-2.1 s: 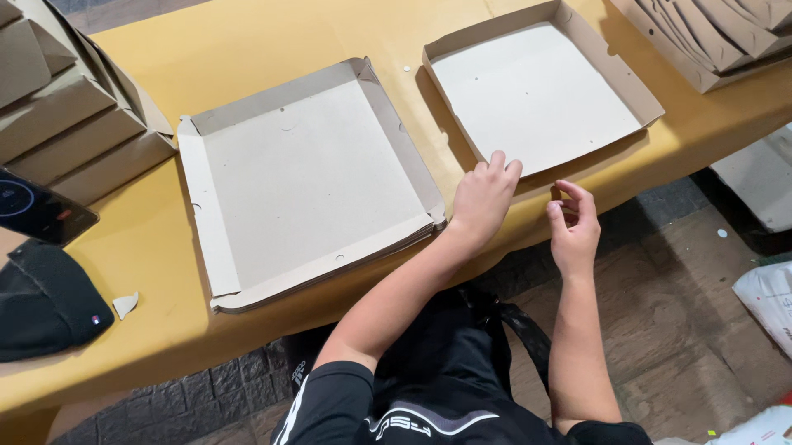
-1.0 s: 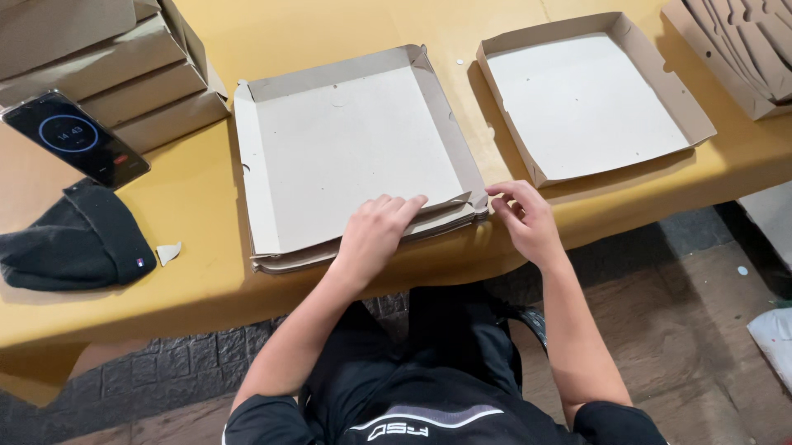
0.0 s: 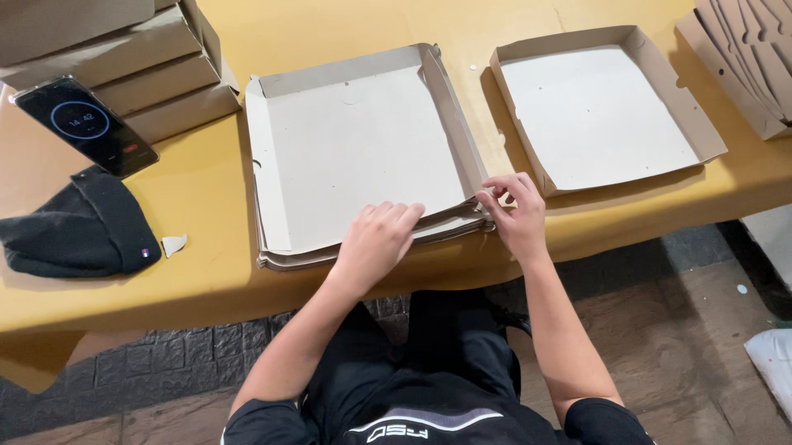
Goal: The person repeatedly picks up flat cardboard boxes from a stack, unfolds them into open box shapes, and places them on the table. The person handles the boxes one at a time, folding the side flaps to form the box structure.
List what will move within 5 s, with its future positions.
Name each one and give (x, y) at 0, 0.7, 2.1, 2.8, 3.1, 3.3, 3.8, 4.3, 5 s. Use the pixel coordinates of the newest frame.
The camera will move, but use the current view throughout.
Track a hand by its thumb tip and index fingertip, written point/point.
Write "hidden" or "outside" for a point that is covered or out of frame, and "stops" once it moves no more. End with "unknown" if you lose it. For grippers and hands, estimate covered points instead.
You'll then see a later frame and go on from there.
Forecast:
shallow cardboard box tray: (360, 155) (366, 156) (394, 154) (394, 153) (402, 167) (415, 168) (424, 169) (394, 166) (401, 164)
left hand: (410, 231)/(416, 213) (308, 266)/(316, 265) (422, 269)/(437, 257) (413, 264)/(421, 251) (351, 243)/(354, 240) (315, 245)/(320, 242) (358, 281)/(367, 284) (409, 283)/(407, 283) (426, 265)/(422, 264)
right hand: (476, 192)/(484, 185) (495, 182)/(497, 172) (441, 267)/(440, 263) (429, 280)/(435, 252) (453, 276)/(459, 256) (490, 259)/(493, 256) (527, 219)/(518, 209) (473, 230)/(455, 214) (430, 290)/(446, 294)

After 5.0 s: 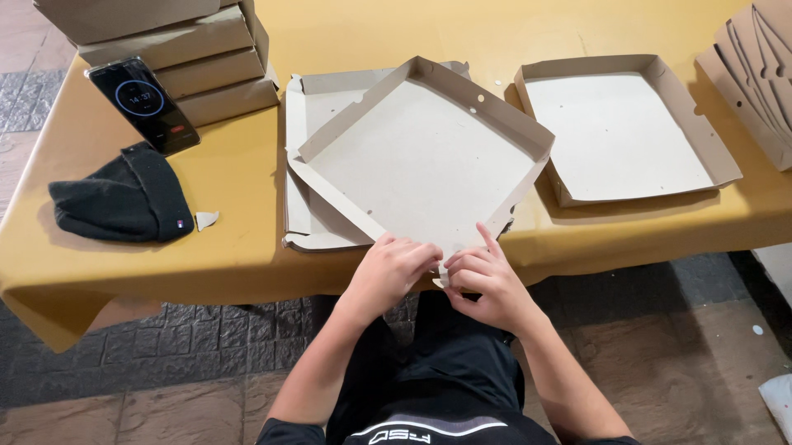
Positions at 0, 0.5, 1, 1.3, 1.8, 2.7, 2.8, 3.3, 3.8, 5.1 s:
shallow cardboard box tray: (422, 164) (423, 158) (420, 157) (421, 161) (426, 164) (432, 171) (430, 168) (432, 158) (431, 154) (610, 125)
left hand: (438, 262)/(434, 261) (411, 259)/(413, 249) (438, 256)/(435, 253) (451, 254)/(448, 254) (396, 247)/(393, 243) (421, 283)/(423, 280) (428, 280)/(424, 274) (434, 274)/(437, 259) (435, 274)/(428, 248) (547, 213)/(544, 210)
right hand: (440, 286)/(455, 291) (449, 268)/(448, 271) (453, 261)/(458, 259) (466, 256)/(469, 243) (510, 240)/(510, 235) (511, 217)/(506, 201) (500, 227)/(492, 211) (440, 269)/(435, 267) (430, 259)/(430, 255) (602, 216)/(628, 202)

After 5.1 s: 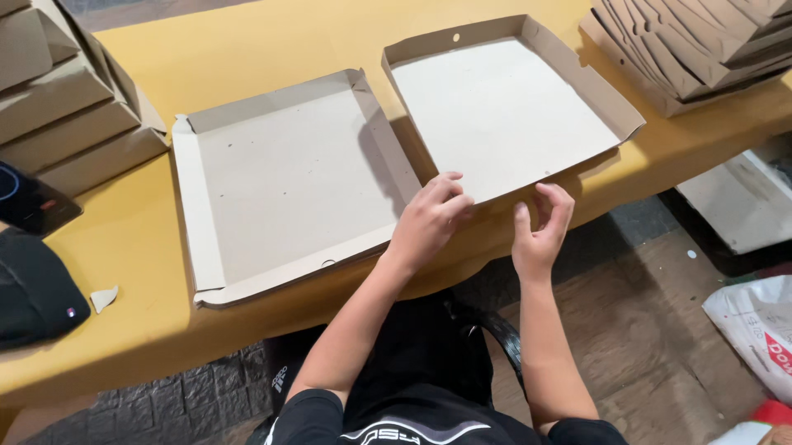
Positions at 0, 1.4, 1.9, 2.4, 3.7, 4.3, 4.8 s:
left hand: (470, 209)/(467, 208) (503, 201)/(494, 189) (508, 205)/(513, 178) (416, 253)/(411, 230) (334, 236)/(348, 221) (339, 232)/(353, 219) (322, 255)/(319, 238)
right hand: (521, 202)/(540, 185) (512, 196)/(521, 189) (518, 204)/(533, 190) (501, 215)/(505, 206) (441, 201)/(430, 196) (408, 201)/(416, 183) (410, 203)/(413, 193)

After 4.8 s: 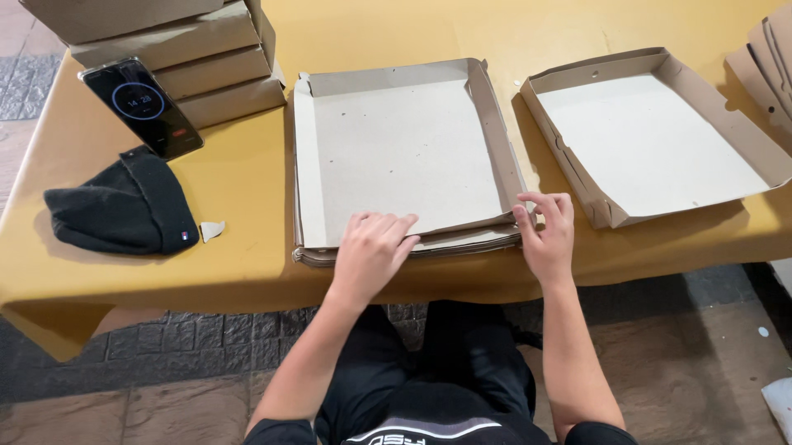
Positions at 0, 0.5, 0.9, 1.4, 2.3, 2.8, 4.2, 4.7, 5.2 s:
shallow cardboard box tray: (405, 155) (399, 157) (384, 174) (386, 180) (400, 170) (407, 179) (422, 187) (423, 180) (423, 188)
left hand: (415, 237)/(416, 220) (346, 255)/(345, 258) (398, 302)/(392, 297) (370, 292)/(370, 268) (398, 286)/(411, 269) (356, 261)/(370, 248) (407, 303)/(432, 278) (406, 297)/(428, 286) (390, 284)/(401, 277)
right hand: (514, 207)/(519, 198) (517, 199)/(519, 193) (492, 215)/(505, 192) (432, 280)/(427, 263) (415, 286)/(409, 282) (428, 299)/(429, 281) (434, 300)/(423, 290) (422, 299)/(419, 292) (430, 308)/(433, 295)

